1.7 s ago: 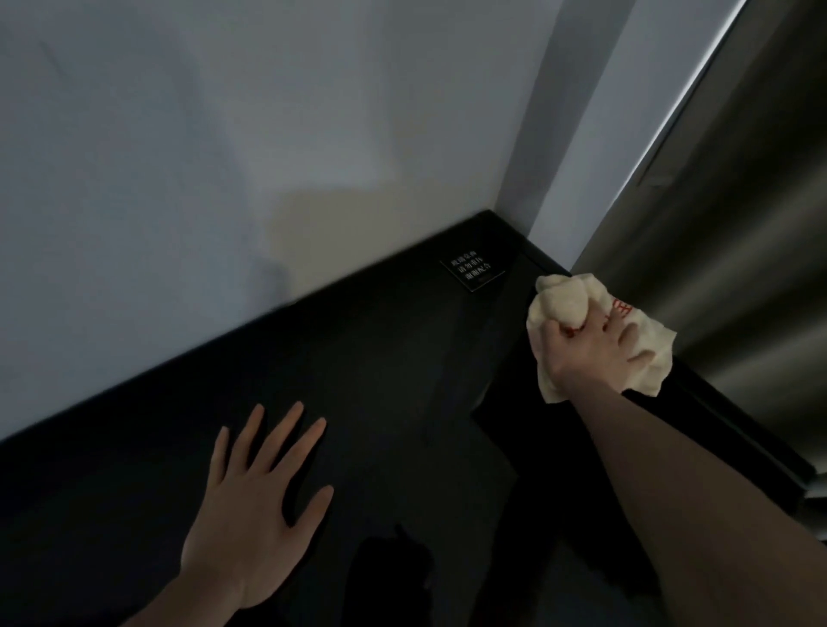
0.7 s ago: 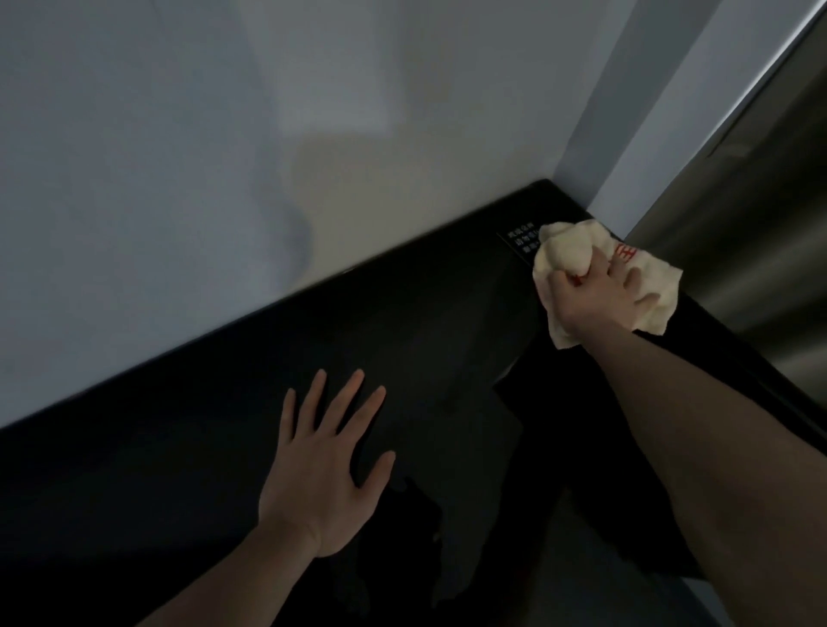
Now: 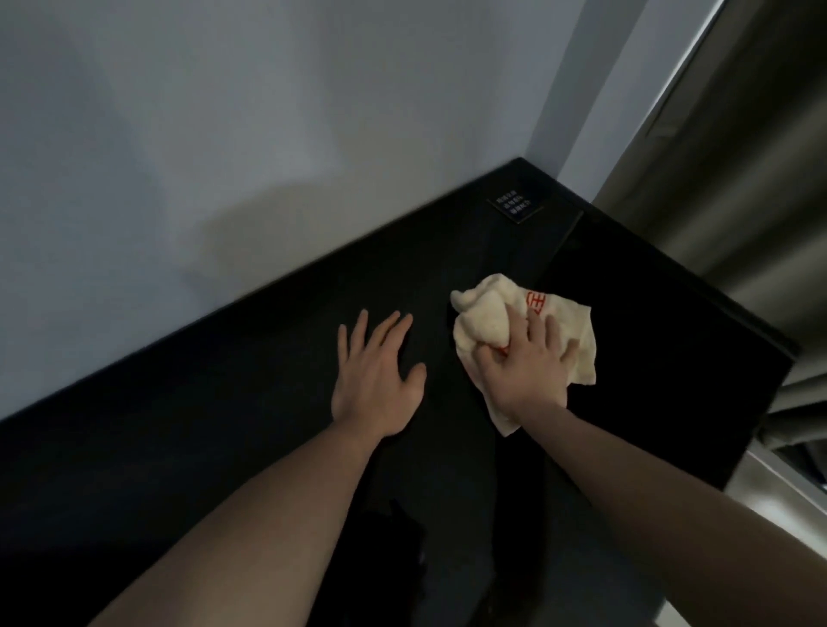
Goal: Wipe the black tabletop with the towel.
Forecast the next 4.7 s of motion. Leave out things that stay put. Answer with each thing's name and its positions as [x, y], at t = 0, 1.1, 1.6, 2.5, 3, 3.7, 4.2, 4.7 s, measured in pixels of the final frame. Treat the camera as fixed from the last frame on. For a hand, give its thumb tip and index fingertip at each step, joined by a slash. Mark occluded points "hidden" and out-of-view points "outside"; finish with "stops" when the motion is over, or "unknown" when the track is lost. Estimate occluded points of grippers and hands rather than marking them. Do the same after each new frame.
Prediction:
cream towel with red lettering: [522, 346] outside outside outside outside outside [184, 562] [287, 493]
left hand: [421, 361]/[407, 310] outside outside outside outside outside outside [96, 540]/[120, 468]
right hand: [482, 342]/[514, 304] outside/[354, 619] outside outside outside outside/[119, 560] [103, 555]/[188, 482] [233, 483]/[293, 425]

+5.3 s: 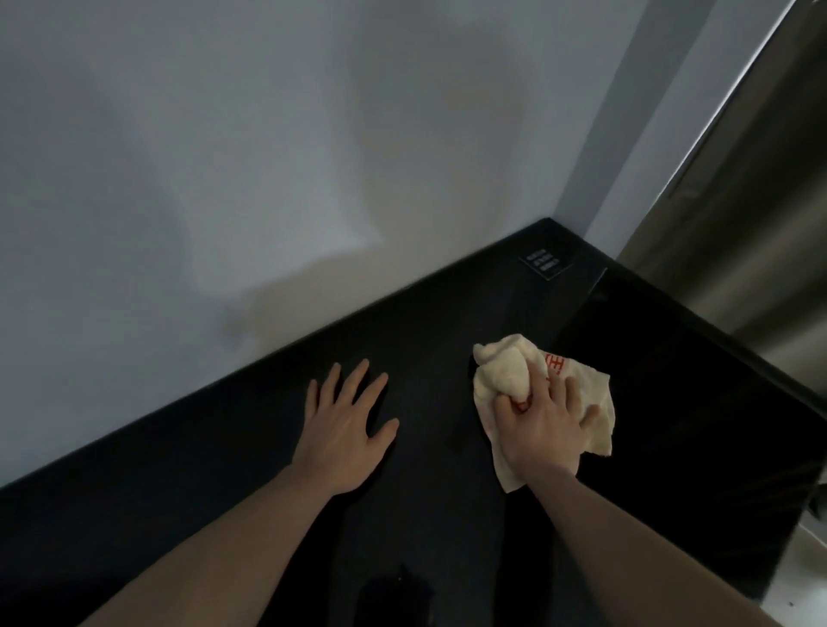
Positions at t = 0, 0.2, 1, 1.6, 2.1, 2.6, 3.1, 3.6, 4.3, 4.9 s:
cream towel with red lettering: [541, 403] [577, 368] [618, 298] [555, 386] [430, 542] [389, 567] [382, 580] outside outside outside
left hand: [400, 413]/[387, 365] [437, 387]/[414, 344] [431, 382]/[414, 344] [421, 389]/[409, 349] [177, 604]/[200, 525] outside/[134, 572] outside/[126, 575] outside outside outside
right hand: [506, 389]/[535, 361] [543, 356]/[568, 334] [583, 293]/[609, 282] [519, 382]/[546, 351] [376, 535]/[423, 477] [334, 564]/[381, 500] [328, 575]/[390, 521] outside outside outside

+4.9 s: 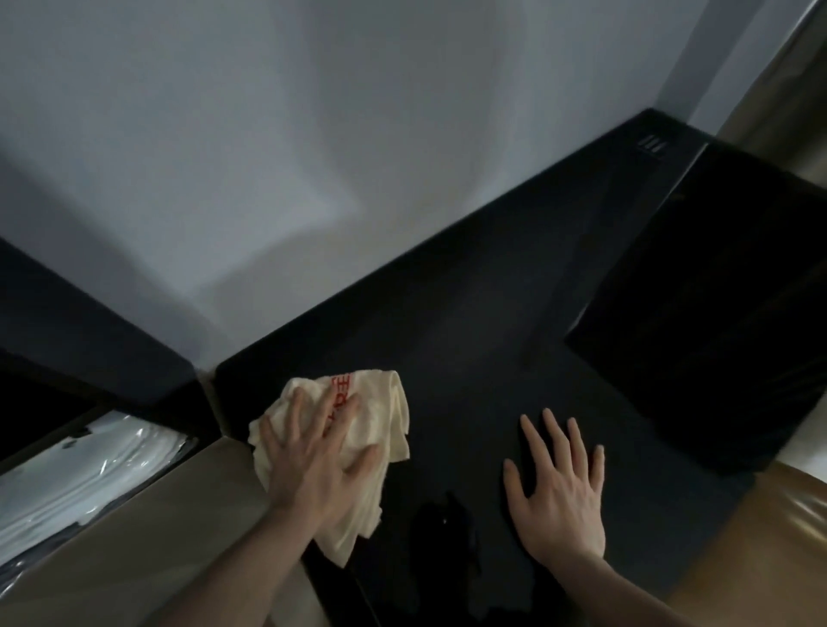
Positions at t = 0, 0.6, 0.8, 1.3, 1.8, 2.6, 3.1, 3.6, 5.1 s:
cream towel with red lettering: [332, 449] [335, 409] [361, 402] [500, 327] [538, 298] [631, 237] [701, 173] [711, 140] [510, 233]
left hand: [377, 445]/[353, 406] [382, 403]/[354, 372] [409, 395]/[378, 368] [543, 307]/[504, 291] [503, 303]/[487, 276] [574, 314]/[550, 270] [611, 229]/[592, 199] [605, 223]/[590, 194] [391, 385]/[369, 340]
right hand: [510, 460]/[527, 418] [511, 462]/[525, 418] [530, 449]/[537, 403] [628, 341]/[627, 309] [597, 312]/[607, 274] [598, 247]/[614, 216] [670, 175]/[691, 159] [670, 135]/[700, 129] [480, 252]/[484, 217]

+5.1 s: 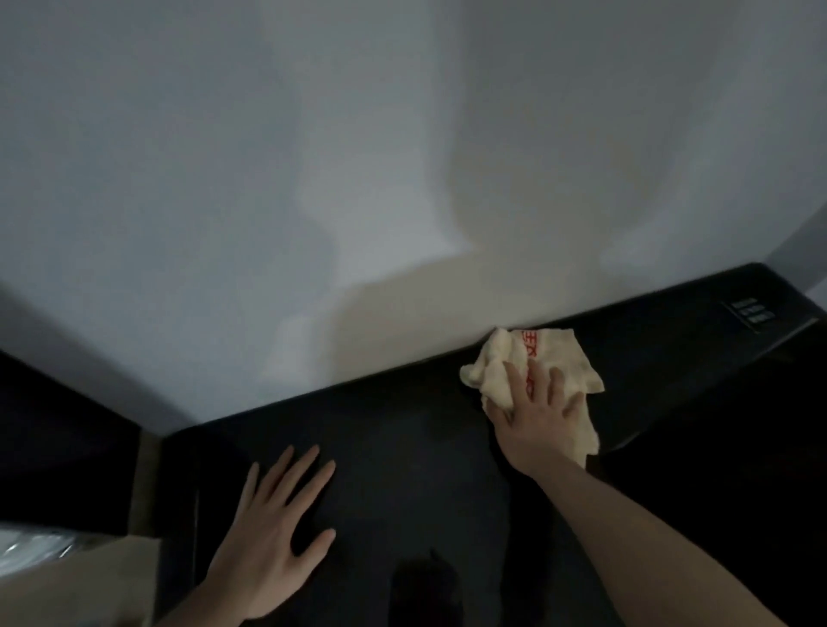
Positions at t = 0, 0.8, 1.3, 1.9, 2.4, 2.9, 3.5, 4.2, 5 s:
cream towel with red lettering: [535, 388] [499, 390] [261, 465] [342, 516] [547, 445] [583, 456] [710, 411] [826, 327] [819, 390]
left hand: [331, 537]/[331, 466] [331, 527]/[327, 459] outside/[175, 570] [252, 620]/[253, 537] [445, 565]/[406, 451] [439, 571]/[407, 450] [567, 501]/[545, 394] [648, 439]/[605, 338] [658, 442]/[605, 338]
right hand: [493, 399]/[511, 357] [452, 395]/[479, 362] [197, 494]/[240, 436] [299, 569]/[321, 485] [508, 469]/[526, 412] [529, 471]/[564, 420] [661, 409]/[695, 376] [775, 316]/[813, 308] [755, 377]/[802, 364]

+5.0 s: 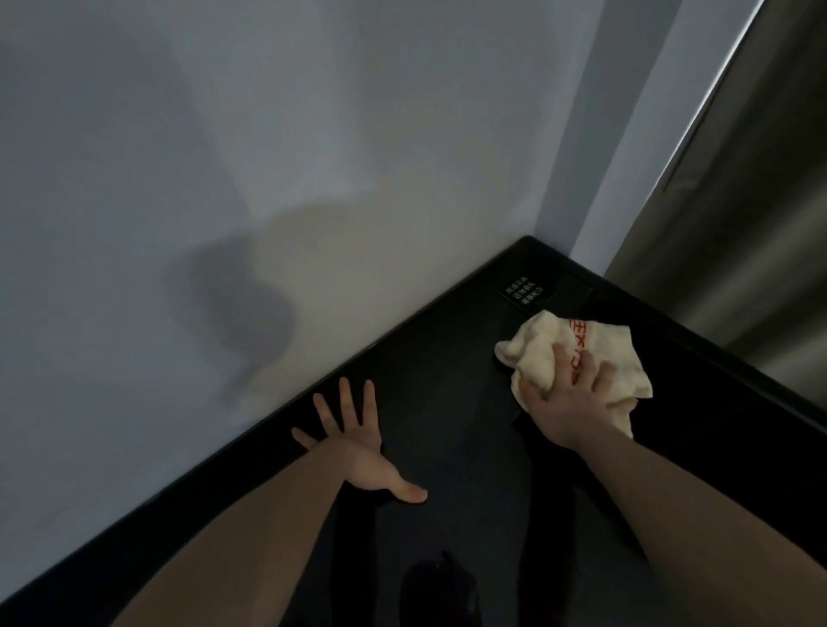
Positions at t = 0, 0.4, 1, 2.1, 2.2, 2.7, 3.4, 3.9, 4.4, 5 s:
cream towel with red lettering: [576, 367] [571, 300] [516, 409] outside outside outside outside outside outside [479, 624]
left hand: [425, 505]/[368, 385] [421, 499]/[369, 384] [363, 554]/[344, 455] outside outside outside outside outside outside outside/[321, 573]
right hand: [522, 374]/[562, 342] [523, 303]/[560, 283] [464, 419]/[497, 381] outside outside outside outside outside outside outside/[451, 548]

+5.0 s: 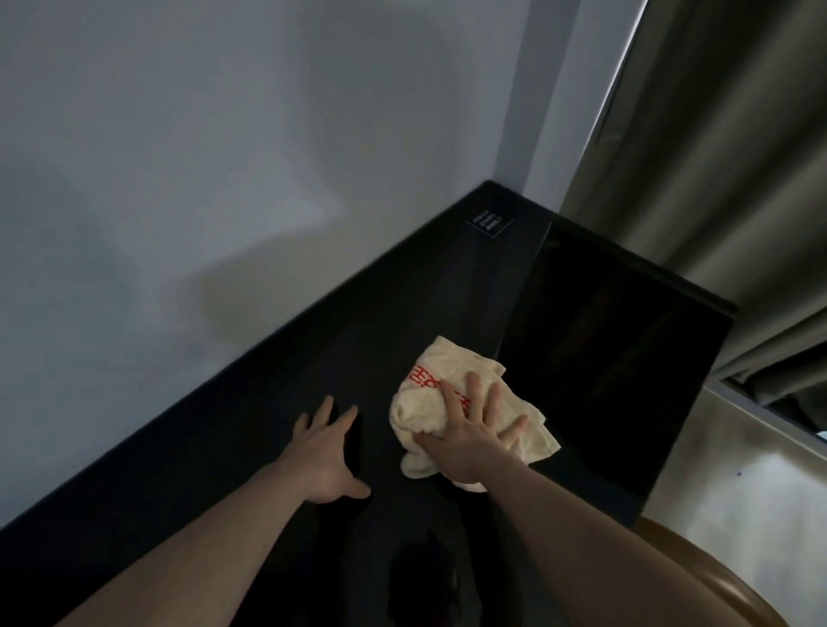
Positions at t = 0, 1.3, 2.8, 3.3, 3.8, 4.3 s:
cream towel with red lettering: [465, 412] [564, 299] [622, 272] [563, 338] [443, 568] [436, 488]
left hand: [373, 489]/[354, 399] [443, 439]/[381, 343] [447, 436]/[383, 342] [445, 440]/[380, 348] outside/[186, 585] outside
right hand: [413, 426]/[443, 376] [517, 299]/[549, 277] [575, 261]/[612, 252] [519, 343]/[545, 312] outside/[412, 528] [365, 526]/[411, 451]

